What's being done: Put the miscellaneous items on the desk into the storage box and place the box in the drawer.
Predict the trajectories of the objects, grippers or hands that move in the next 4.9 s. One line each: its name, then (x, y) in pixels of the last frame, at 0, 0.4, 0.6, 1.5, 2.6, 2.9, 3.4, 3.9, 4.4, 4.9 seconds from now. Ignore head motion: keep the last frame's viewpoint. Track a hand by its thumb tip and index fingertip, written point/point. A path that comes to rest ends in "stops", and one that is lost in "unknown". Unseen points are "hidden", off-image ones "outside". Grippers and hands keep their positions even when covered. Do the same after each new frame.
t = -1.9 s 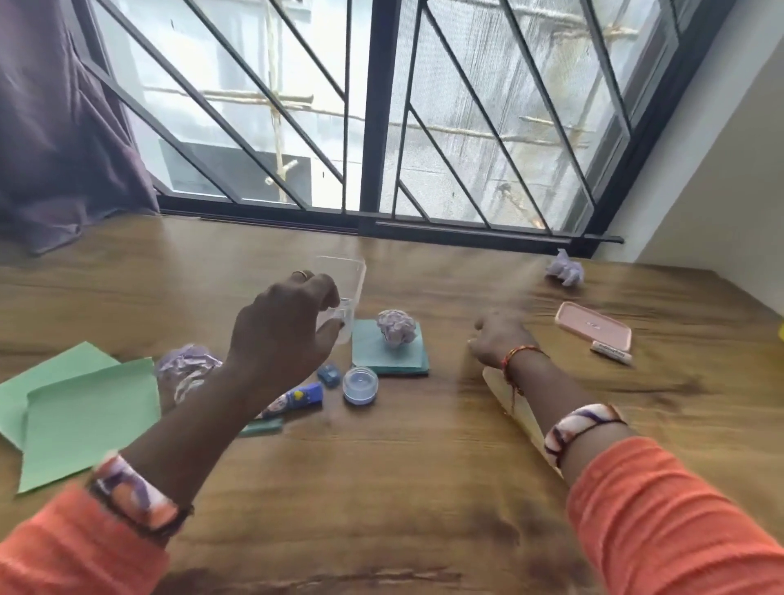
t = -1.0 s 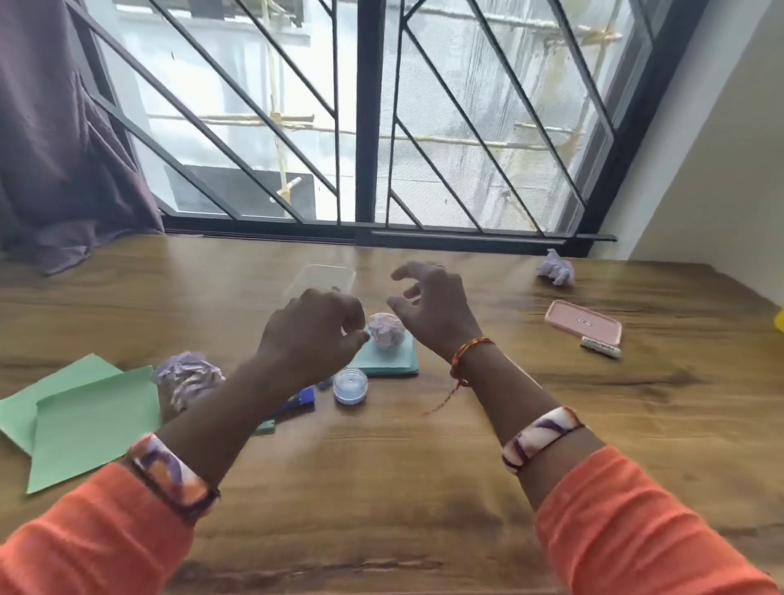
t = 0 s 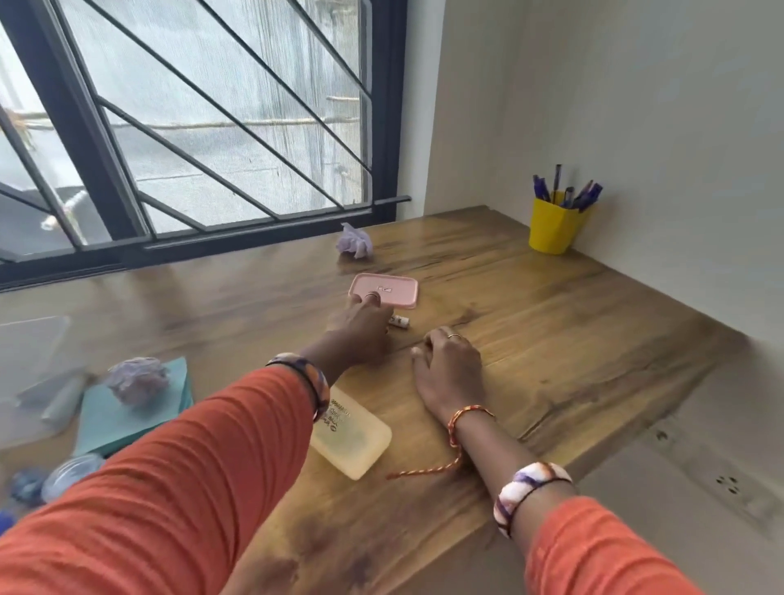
small white cylindrical stick: (397, 321) (324, 302) (210, 293) hidden hidden hidden hidden hidden hidden hidden
pink box lid: (383, 290) (383, 290) (383, 290) (190, 281) (0, 366) outside outside outside outside outside
clear plastic storage box: (31, 380) (31, 380) (31, 380) (31, 380) (24, 420) outside outside outside outside outside
left hand: (382, 332)/(385, 313) (321, 299)/(317, 291) (208, 284)/(201, 281) outside outside outside outside outside outside outside
right hand: (416, 348)/(423, 343) (421, 351)/(427, 344) (402, 328)/(417, 305) (216, 286)/(202, 289) (22, 358)/(46, 323) (11, 349)/(1, 341) outside outside outside outside

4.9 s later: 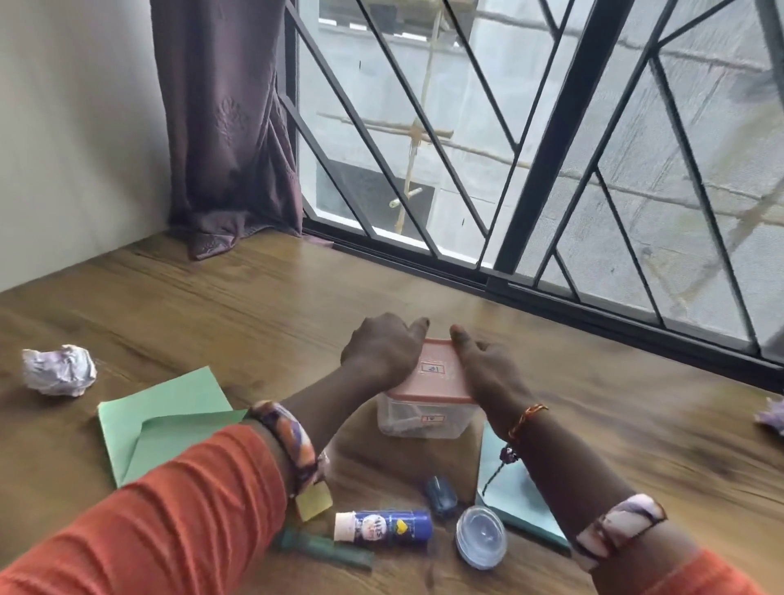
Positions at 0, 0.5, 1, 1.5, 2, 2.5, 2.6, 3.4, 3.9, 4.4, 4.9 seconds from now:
left hand: (425, 313)/(408, 347) (422, 312)/(409, 348) (430, 271)/(409, 297) outside outside outside outside outside outside outside outside
right hand: (447, 322)/(439, 360) (450, 324)/(443, 359) (499, 285)/(466, 333) outside/(520, 546) outside outside outside outside outside outside outside

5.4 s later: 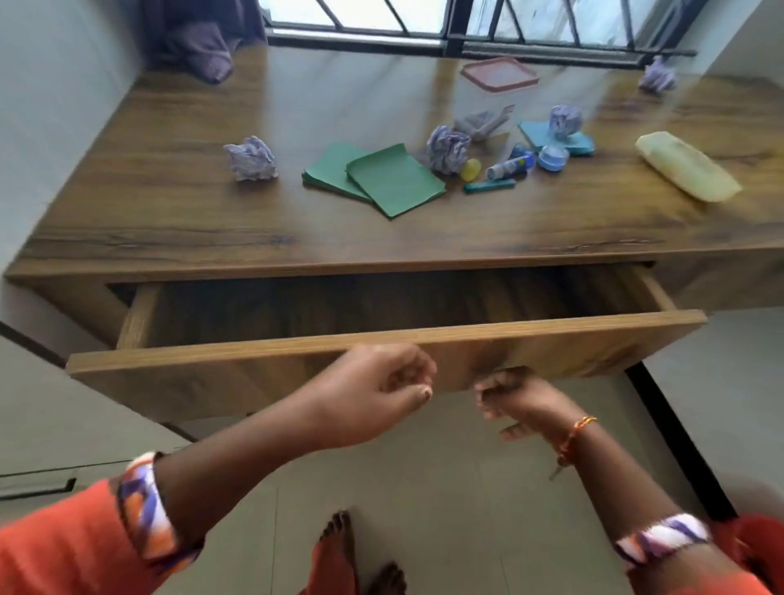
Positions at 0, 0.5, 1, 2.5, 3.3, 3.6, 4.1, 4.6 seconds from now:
pink box lid: (499, 75) (499, 75) (499, 75) (499, 75) (499, 75) (499, 75) (499, 75) (582, 26)
clear plastic storage box: (488, 113) (488, 113) (488, 113) (488, 113) (488, 113) (488, 113) (488, 113) (571, 79)
wooden desk drawer: (392, 334) (383, 366) (367, 433) (478, 468) stops
left hand: (433, 389)/(441, 373) (378, 464)/(376, 410) outside/(396, 555) (761, 329)/(723, 281) (655, 230)/(616, 199) (630, 223)/(620, 199) (502, 31)/(483, 54) (576, 49)/(578, 47)
right hand: (480, 398)/(474, 397) (415, 373)/(392, 378) (456, 534)/(442, 547) outside (725, 223)/(684, 205) (670, 213)/(647, 220) (588, 70)/(563, 64) outside

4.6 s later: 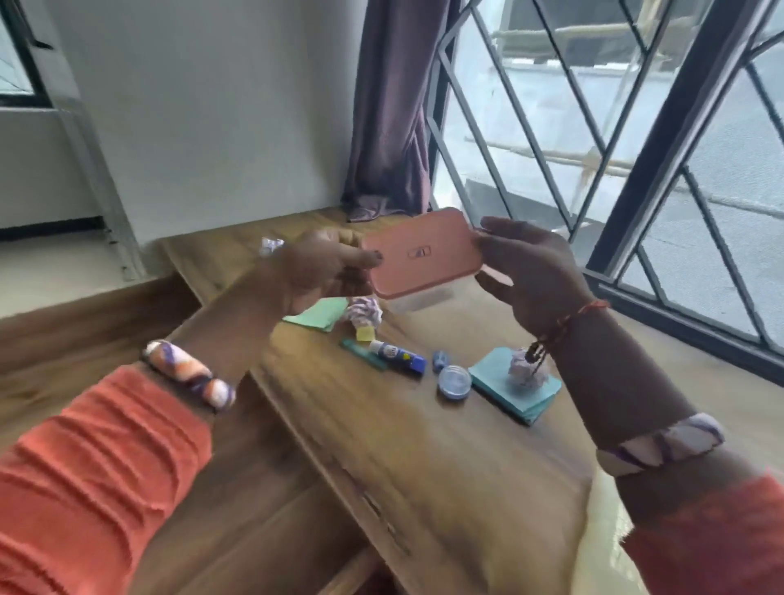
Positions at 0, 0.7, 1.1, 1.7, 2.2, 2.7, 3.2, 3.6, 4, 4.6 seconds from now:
pink box lid: (420, 252) outside outside outside stops
clear plastic storage box: (423, 296) outside outside outside hidden hidden hidden hidden hidden hidden
pale yellow pencil case: (606, 540) (606, 540) (606, 540) (606, 540) (589, 529) (225, 575) outside stops
crumpled paper ball: (527, 369) (527, 369) (527, 369) (527, 369) (527, 369) (527, 369) (527, 369) (527, 369) (527, 369) (568, 376)
left hand: (382, 260)/(380, 259) outside outside outside outside outside/(181, 575) outside unknown
right hand: (470, 239)/(476, 224) outside outside outside outside/(605, 533) outside/(207, 570) outside (229, 594)/(217, 556) (441, 376)/(439, 336) (571, 386)/(562, 355)

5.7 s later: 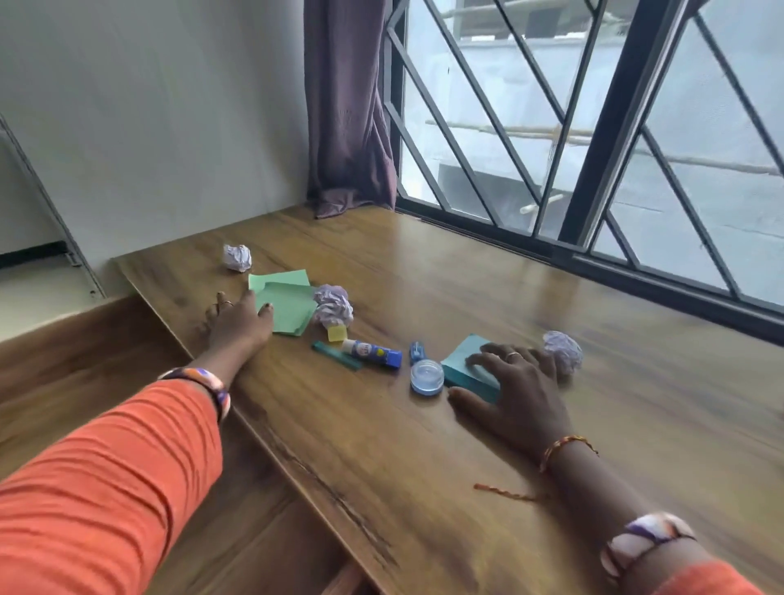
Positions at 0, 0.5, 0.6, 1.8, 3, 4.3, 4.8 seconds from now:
green paper sheets: (284, 301) (284, 298) (284, 287) outside outside hidden hidden
blue paper stack: (472, 366) (472, 366) (472, 366) (472, 366) hidden (466, 352) (349, 307)
left hand: (266, 305)/(249, 292) (299, 304)/(260, 291) (290, 288)/(265, 282) outside outside (440, 328)/(428, 324) (343, 306)/(342, 297)
right hand: (451, 392)/(464, 363) (448, 369)/(442, 334) (449, 369)/(441, 333) outside/(73, 547) outside (455, 372)/(490, 344) (405, 293)/(398, 259)

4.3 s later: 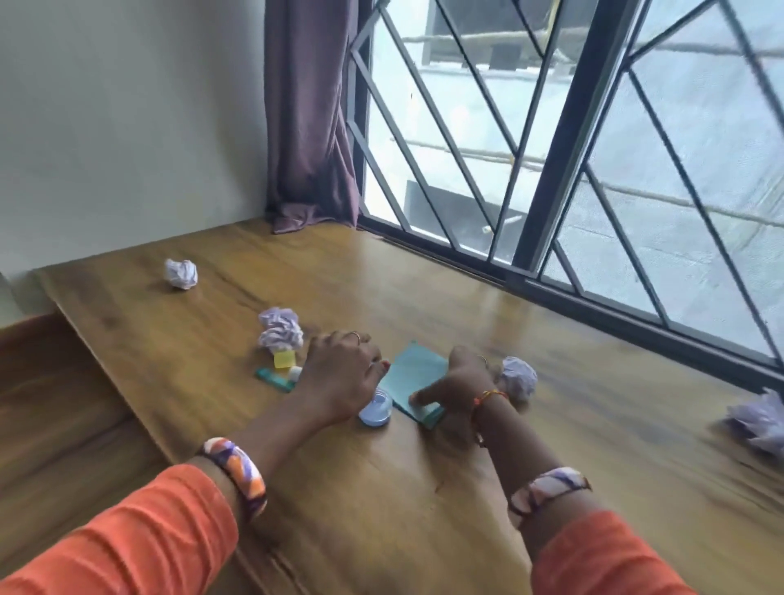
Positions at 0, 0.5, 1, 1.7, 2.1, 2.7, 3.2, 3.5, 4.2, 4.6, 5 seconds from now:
blue paper stack: (416, 382) (319, 330) outside outside outside stops
small yellow eraser: (284, 358) (284, 358) (284, 358) (284, 358) (284, 358) (284, 358) (284, 358) (284, 358) (284, 362) (265, 370) (276, 371)
small blue sharpener: (363, 375) (363, 375) (363, 375) (363, 375) (363, 375) (363, 375) (363, 375) (363, 375) (363, 375) (382, 386) (383, 384)
left hand: (391, 356)/(380, 350) (281, 339)/(279, 331) outside outside outside outside outside (199, 462)/(224, 408) (278, 359)/(295, 342) (260, 375)/(270, 355) (269, 368)/(278, 346)
right hand: (406, 400)/(443, 370) (349, 326)/(340, 293) outside outside outside outside outside (229, 549)/(226, 535) (393, 387)/(361, 369) (387, 393)/(381, 387) (396, 378)/(379, 374)

